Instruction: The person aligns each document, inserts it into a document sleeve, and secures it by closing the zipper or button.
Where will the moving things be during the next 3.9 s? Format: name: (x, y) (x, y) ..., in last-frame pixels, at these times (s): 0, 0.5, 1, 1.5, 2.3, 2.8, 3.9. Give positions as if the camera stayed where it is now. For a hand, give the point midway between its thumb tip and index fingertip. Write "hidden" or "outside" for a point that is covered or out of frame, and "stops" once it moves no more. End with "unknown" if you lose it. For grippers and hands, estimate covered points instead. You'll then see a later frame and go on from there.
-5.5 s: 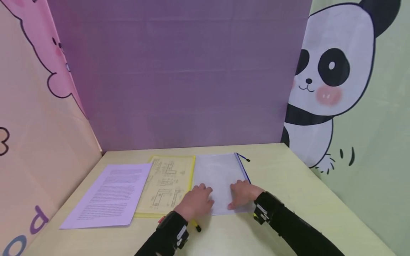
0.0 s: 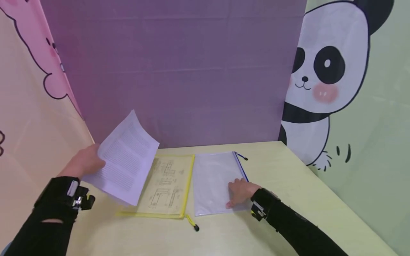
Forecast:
white printed text document: (125, 159) (145, 144) (168, 142) (186, 148) (201, 147) (206, 149) (225, 143)
left hand: (105, 155) (125, 149) (147, 150) (166, 157) (183, 158) (189, 161) (219, 197)
right hand: (230, 198) (230, 198) (229, 197) (218, 170) (212, 163) (220, 166) (237, 159)

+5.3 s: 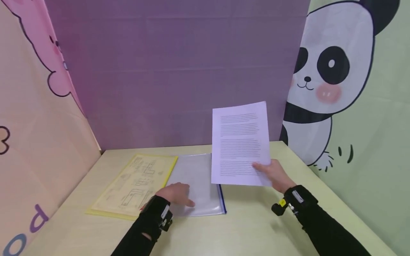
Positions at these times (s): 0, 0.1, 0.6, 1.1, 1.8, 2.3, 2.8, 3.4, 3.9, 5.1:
white printed text document: (240, 145) (243, 145) (248, 144) (250, 146) (250, 151) (245, 158) (243, 171) (243, 178) (240, 179) (236, 182)
left hand: (193, 198) (196, 195) (218, 198) (219, 199) (219, 200) (219, 199) (218, 199) (217, 197) stops
right hand: (253, 162) (254, 161) (260, 160) (262, 162) (260, 165) (254, 172) (253, 182) (253, 187) (251, 188) (255, 188)

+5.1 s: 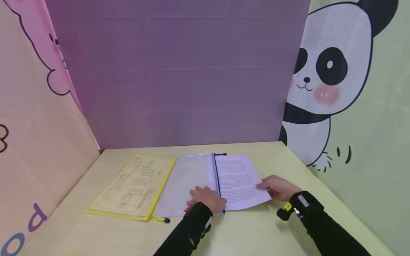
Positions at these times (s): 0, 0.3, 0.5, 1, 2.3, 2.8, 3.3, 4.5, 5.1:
white printed text document: (235, 181) (235, 179) (234, 178) (230, 178) (220, 179) (217, 180) (214, 179) (207, 181) (206, 181)
right hand: (254, 188) (256, 188) (256, 186) (252, 186) (241, 188) (239, 189) (236, 189) (231, 191) (231, 191)

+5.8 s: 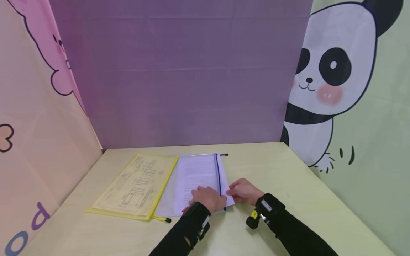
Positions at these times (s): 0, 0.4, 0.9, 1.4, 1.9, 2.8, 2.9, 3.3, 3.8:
white printed text document: (202, 182) (201, 182) (200, 182) (197, 183) (194, 182) (193, 182) (193, 182) (193, 182) (197, 182)

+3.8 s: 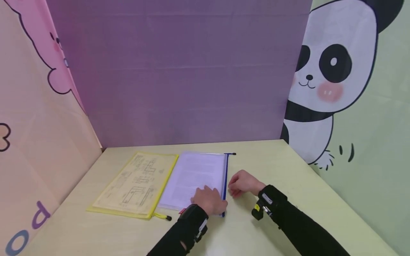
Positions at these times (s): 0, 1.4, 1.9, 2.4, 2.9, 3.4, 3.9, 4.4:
white printed text document: (197, 181) (217, 184) stops
clear document sleeve with blue zipper: (197, 181) (217, 185) stops
left hand: (221, 198) (215, 207) stops
right hand: (230, 189) (263, 178) (266, 180) (267, 178) (266, 182) (264, 182) (257, 186) (255, 188)

